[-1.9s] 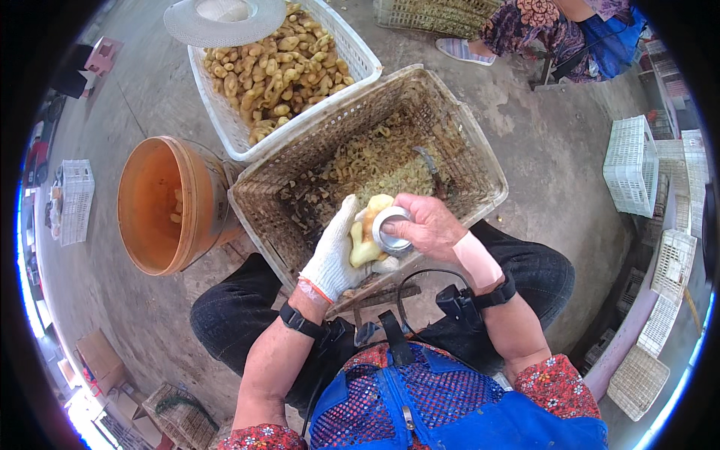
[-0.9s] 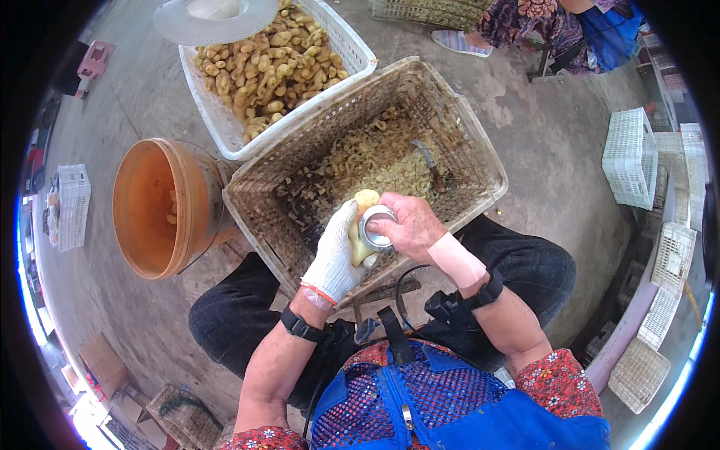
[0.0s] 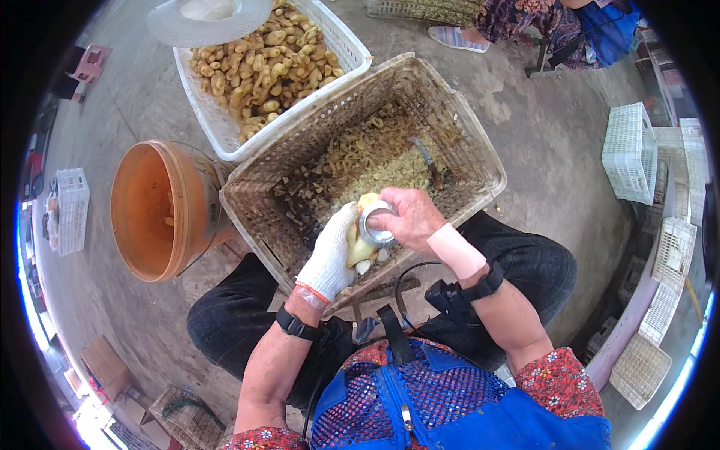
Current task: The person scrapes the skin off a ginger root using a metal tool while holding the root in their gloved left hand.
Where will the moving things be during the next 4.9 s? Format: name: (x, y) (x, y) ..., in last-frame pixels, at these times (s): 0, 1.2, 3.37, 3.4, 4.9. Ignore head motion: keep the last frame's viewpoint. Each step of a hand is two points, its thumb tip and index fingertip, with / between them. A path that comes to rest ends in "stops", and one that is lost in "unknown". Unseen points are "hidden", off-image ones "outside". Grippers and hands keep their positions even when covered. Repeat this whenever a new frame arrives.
ginger root: (361, 236) (365, 234) (348, 215) (347, 214) (359, 203)
metal ring scraper: (379, 223) (388, 217) (399, 194) (397, 198) (377, 251)
left hand: (352, 203)/(378, 211) (348, 200)/(381, 215) (328, 202)/(340, 205) (327, 202)/(338, 204) (353, 198)/(361, 196)
right hand: (370, 220)/(375, 212) (379, 217)/(384, 210) (393, 188)/(398, 188) (389, 193)/(394, 195) (368, 232)/(369, 226)

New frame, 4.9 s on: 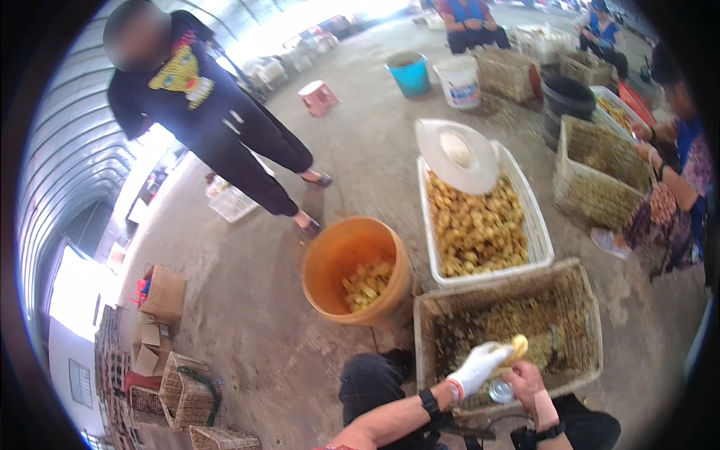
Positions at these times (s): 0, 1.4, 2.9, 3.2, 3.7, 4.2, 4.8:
ginger root: (509, 354) (501, 368) (495, 362) (498, 374) (492, 372) (486, 375) (500, 366)
metal ring scraper: (501, 390) (520, 363) (549, 352) (519, 368) (560, 349) (513, 370) (532, 369)
left hand: (509, 349)/(511, 351) (503, 338)/(506, 341) (483, 335)/(490, 341) (498, 346)/(504, 353) (493, 345)/(497, 353) (496, 349)/(504, 361) (496, 338)/(501, 342)
right hand: (503, 375)/(504, 372) (521, 364)/(527, 360) (544, 351)/(546, 352) (520, 368)/(523, 364) (557, 351)/(561, 353) (517, 372)/(518, 367) (536, 357)/(536, 352)

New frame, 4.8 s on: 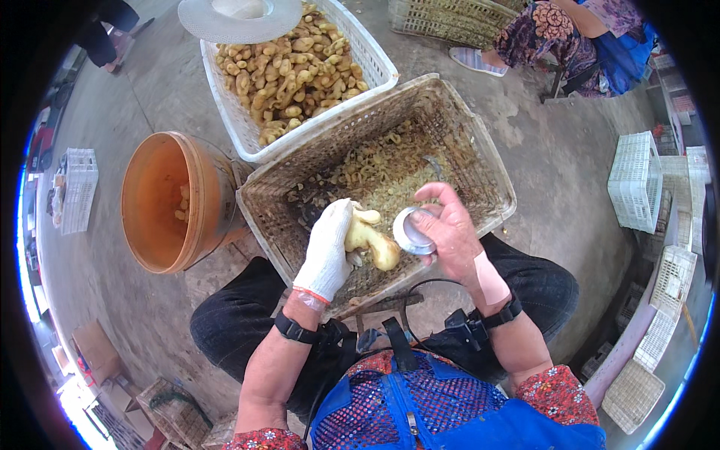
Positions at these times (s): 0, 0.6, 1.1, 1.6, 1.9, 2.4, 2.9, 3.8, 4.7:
ginger root: (370, 237) (370, 252) (369, 266) (352, 257) (346, 252) (359, 262) (327, 243) (376, 237) (377, 227)
metal ring scraper: (415, 231) (406, 260) (395, 283) (409, 277) (413, 276) (201, 230) (385, 212) (404, 229) (399, 229)
small peeled ginger knob: hidden hidden hidden (389, 243) (378, 242) (161, 210) hidden hidden hidden
left hand: (345, 204)/(357, 205) (362, 214)/(365, 213) (357, 228)/(366, 232) (336, 207)/(352, 226) (329, 205)/(343, 219) (317, 226)/(329, 217) (291, 202)/(322, 200) (362, 212)/(383, 222) (367, 215)/(376, 216)
right hand: (414, 213)/(412, 205) (383, 247)/(388, 247) (368, 262)/(381, 255) (385, 256)/(371, 248) (387, 251)/(358, 241) (153, 199)/(162, 186) (378, 189)/(372, 189) (397, 228)/(400, 214) (389, 236)/(390, 227)

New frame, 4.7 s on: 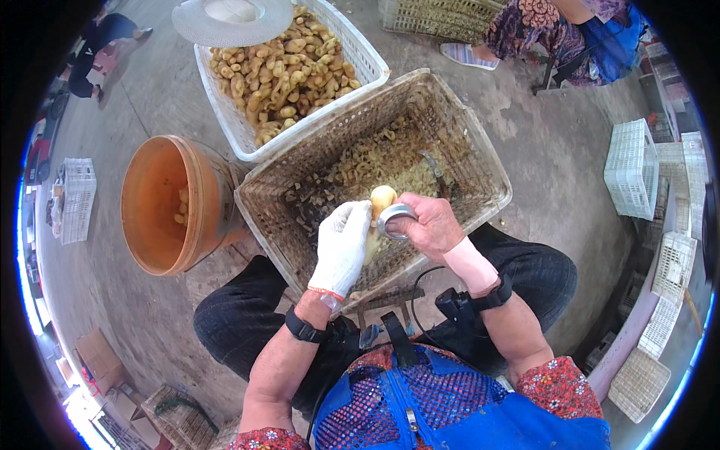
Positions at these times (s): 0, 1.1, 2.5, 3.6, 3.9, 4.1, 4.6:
metal ring scraper: (397, 220) (401, 224) (386, 236) (399, 223) (410, 210) (399, 218) (402, 219)
left hand: (365, 207)/(374, 209) (362, 204)/(370, 208) (350, 203)/(378, 209) (398, 250)/(390, 221) (395, 247)/(388, 222) (392, 251)/(384, 223) (384, 241)/(384, 219)
right hand: (388, 227)/(388, 219) (391, 229)/(391, 221) (376, 241)/(375, 228) (390, 225)/(388, 212) (402, 213)/(405, 206) (391, 219)/(393, 214) (396, 222)/(394, 216)

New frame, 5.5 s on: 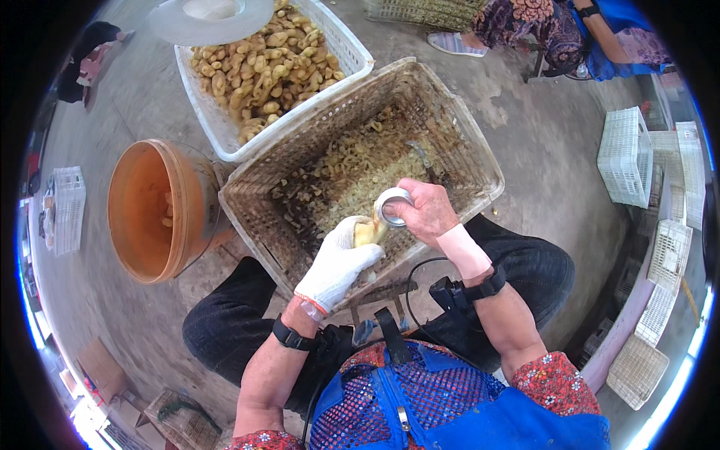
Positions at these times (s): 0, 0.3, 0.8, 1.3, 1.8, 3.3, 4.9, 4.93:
ginger root: (370, 229) (362, 224) (374, 225) (387, 212) (346, 215) (355, 243) stops
metal ring scraper: (395, 207) (397, 201) (399, 180) (413, 150) (396, 189) (418, 174) (400, 193) (394, 201)
oblong ginger chunk: hidden hidden (395, 215) (403, 189) hidden (373, 141) stops
left hand: (380, 250)/(376, 226) (375, 243)/(370, 215) (377, 224)/(379, 216) (368, 182)/(376, 191) (319, 190)/(352, 197) (339, 210)/(368, 225) (329, 208)/(366, 222) (331, 209)/(367, 222)
right hand: (386, 207)/(393, 200) (393, 193)/(392, 190) (402, 169)/(392, 170) (417, 139)/(407, 141) (389, 188)/(389, 181) (404, 173)/(409, 166) (390, 194)/(391, 190) (384, 202)/(385, 198)

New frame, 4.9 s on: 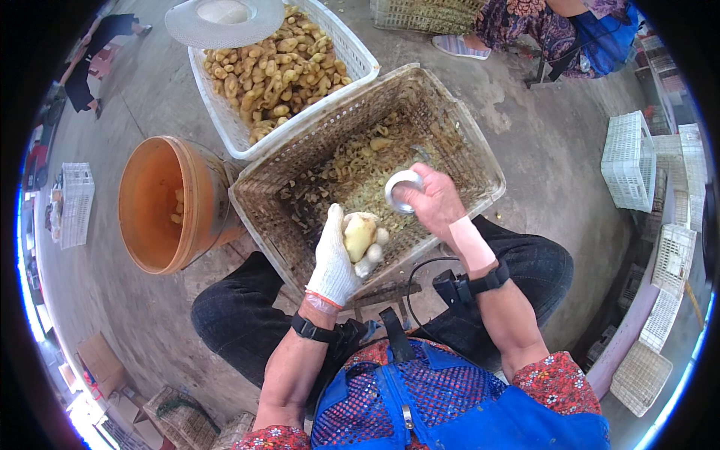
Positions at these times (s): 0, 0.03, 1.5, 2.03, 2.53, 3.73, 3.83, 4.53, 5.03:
ginger root: (359, 236) (360, 236) (365, 233) (369, 238) (373, 243) (366, 241) (367, 240) (368, 240) (362, 238)
metal ring scraper: (404, 191) (398, 198) (393, 209) (387, 239) (390, 237) (394, 230) (390, 229) (392, 226) (426, 183)
left hand: (336, 205)/(371, 219) (337, 206)/(372, 219) (343, 205)/(366, 213) (370, 220)/(378, 228) (369, 216)/(376, 230) (357, 210)/(377, 224) stops
right hand: (394, 191)/(395, 188) (388, 199)/(389, 196) (383, 208)/(385, 206) (383, 247)/(382, 234) (384, 241)/(385, 228) (383, 235)/(380, 224) (384, 232)/(382, 223) (382, 229)/(393, 223) (412, 188)/(420, 188)

